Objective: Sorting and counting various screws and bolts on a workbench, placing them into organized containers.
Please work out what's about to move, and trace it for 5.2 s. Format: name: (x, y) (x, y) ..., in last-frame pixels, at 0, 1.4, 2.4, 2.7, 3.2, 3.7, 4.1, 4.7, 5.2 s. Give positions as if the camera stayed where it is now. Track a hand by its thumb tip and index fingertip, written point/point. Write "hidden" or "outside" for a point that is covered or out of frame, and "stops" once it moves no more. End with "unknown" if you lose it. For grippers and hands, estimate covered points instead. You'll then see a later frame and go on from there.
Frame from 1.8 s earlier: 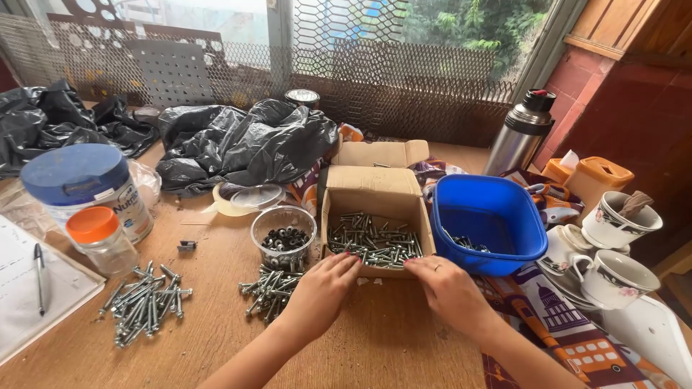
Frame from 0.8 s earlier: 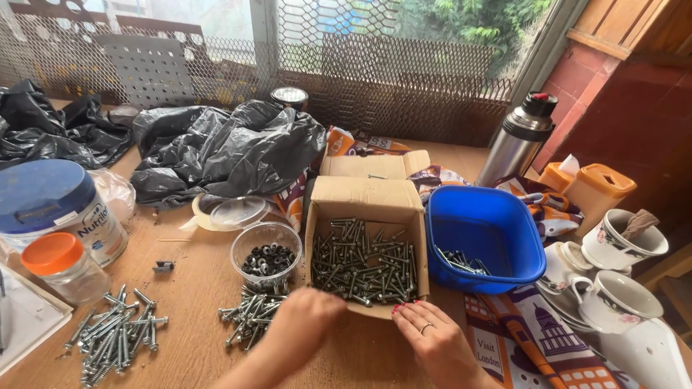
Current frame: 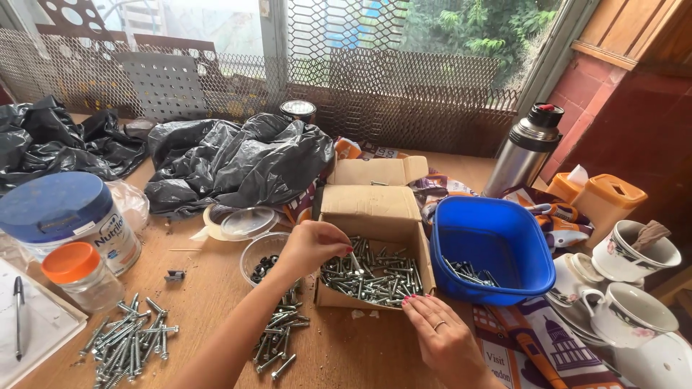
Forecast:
open cardboard box of screws: (374, 249) (340, 264) (348, 247) stops
silver screw: (355, 260) (121, 345) (363, 353) (359, 353) (353, 351) stops
silver screw: hidden hidden hidden hidden hidden hidden (341, 260) (341, 293) (353, 352)
left hand: (350, 249)/(350, 247) (138, 328)/(141, 322) (373, 348)/(380, 345) (375, 353)/(381, 348) (367, 340)/(373, 325) (332, 294)/(335, 282) (320, 296)/(322, 287) (342, 307)/(346, 296) (338, 314)/(341, 308)
right hand: (422, 318)/(404, 303) (399, 315)/(399, 290) (404, 327)/(402, 293) (404, 296)/(397, 278) (353, 261)/(338, 250) (354, 266)/(347, 262) (363, 264)/(359, 256) (345, 295)/(342, 285) (360, 340)/(359, 344)

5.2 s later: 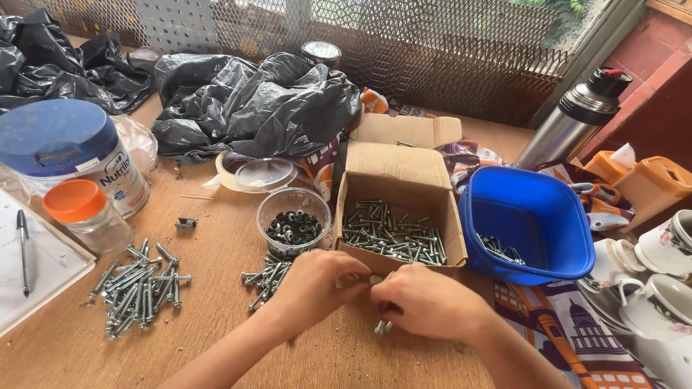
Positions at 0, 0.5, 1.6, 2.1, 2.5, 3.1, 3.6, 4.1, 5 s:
silver screw: hidden hidden hidden (399, 226) (365, 250) (350, 266) (231, 255) (134, 303) hidden
silver screw: hidden hidden hidden (404, 231) (383, 239) (370, 257) (390, 244) (384, 260) (383, 273)
left hand: (366, 284)/(370, 277) (361, 280)/(364, 274) (355, 278)/(358, 270) (354, 274)/(356, 268) (356, 260)/(358, 239) (370, 280)/(368, 270) (229, 270)/(232, 255) (141, 301)/(144, 297) (363, 273)/(368, 259)
right hand: (387, 313)/(386, 316) (383, 323)/(383, 317) (401, 257)/(402, 248) (402, 235)/(400, 237) (382, 250)/(376, 251) (391, 246)/(370, 237) (392, 255)/(380, 243) (388, 273)/(373, 262) (390, 276)/(382, 261)

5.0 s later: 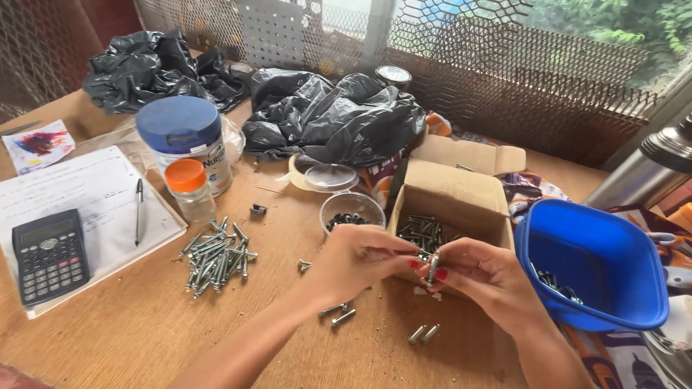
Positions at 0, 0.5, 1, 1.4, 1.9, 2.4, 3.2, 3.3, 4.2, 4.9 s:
silver screw: (431, 269) (381, 248) hidden hidden hidden hidden hidden hidden hidden hidden
silver screw: hidden hidden hidden hidden hidden (448, 247) (439, 331) (439, 336) (432, 298) hidden
left hand: (415, 263)/(420, 252) (385, 262)/(388, 254) (332, 265)/(336, 265) (326, 262)/(340, 267) (367, 276)/(352, 267) (401, 255)/(405, 254) (423, 297)/(431, 285) (420, 301)/(430, 290) (435, 306)/(445, 298) (242, 236)/(240, 231)
right hand: (438, 275)/(431, 260) (443, 249)/(440, 239) (464, 243)/(456, 234) (470, 238)/(462, 237) (482, 261)/(469, 254) (459, 245)/(453, 237) (451, 327)/(444, 323) (451, 332)/(443, 329) (453, 299)/(444, 291) (458, 291)/(454, 278)

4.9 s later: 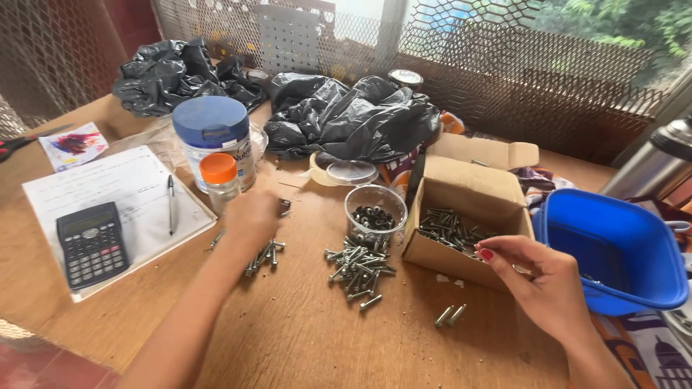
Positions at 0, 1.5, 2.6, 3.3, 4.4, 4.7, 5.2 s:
silver screw: hidden hidden (490, 243) (477, 295) (472, 312) stops
silver screw: hidden hidden (478, 263) (461, 259) (484, 265) (485, 256) hidden
left hand: (273, 221)/(271, 216) (457, 257)/(450, 242) (471, 248)/(486, 232) (458, 249)/(475, 235) (483, 255)/(496, 245) (473, 260)/(490, 253) (369, 233)/(375, 235)
right hand: (486, 259)/(482, 248) (589, 228)/(579, 220) (520, 250)/(511, 242) (494, 287)/(482, 286) (487, 283)/(474, 264) (498, 271)/(490, 255) (506, 255)/(502, 247)

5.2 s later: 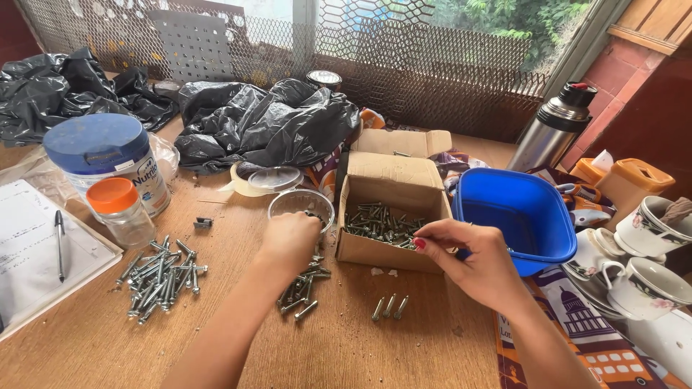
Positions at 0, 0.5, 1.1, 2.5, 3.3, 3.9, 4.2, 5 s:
silver screw: hidden hidden hidden (378, 244) (345, 240) hidden hidden hidden
left hand: (298, 242)/(305, 243) (297, 246)/(300, 244) (337, 254)/(316, 255) (370, 254)/(376, 247) (338, 251)/(346, 246) (305, 249)/(301, 249) (303, 245)/(302, 246) (342, 252)/(338, 237)
right hand: (421, 244)/(417, 237) (437, 233)/(430, 227) (408, 216)/(401, 218) (386, 248)/(380, 235) (394, 247)/(383, 237) (436, 211)/(434, 203) (418, 219)/(416, 213) (393, 219)/(392, 215)

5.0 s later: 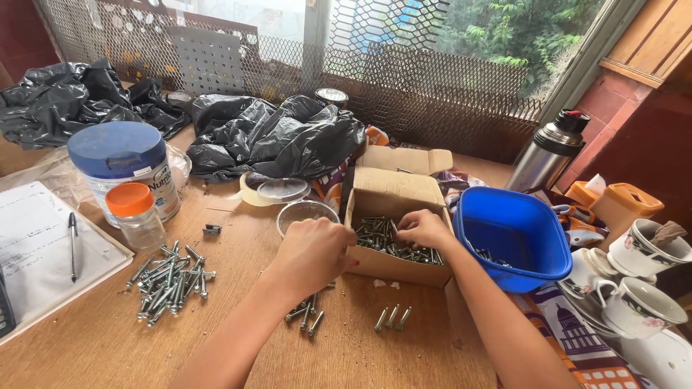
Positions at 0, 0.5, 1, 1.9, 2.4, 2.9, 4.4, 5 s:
left hand: (352, 265)/(349, 251) (379, 250)/(383, 236) (374, 263)/(383, 255) (306, 266)/(307, 266) (330, 268)/(324, 259) (379, 257)/(369, 256) (381, 241)/(383, 230) (308, 263)/(307, 263)
right hand: (398, 235)/(397, 231) (391, 259)/(384, 251) (408, 253)/(400, 246) (433, 250)/(426, 245) (420, 240)/(418, 231) (390, 231)/(408, 237) (380, 257)/(374, 248) (417, 237)/(407, 234)

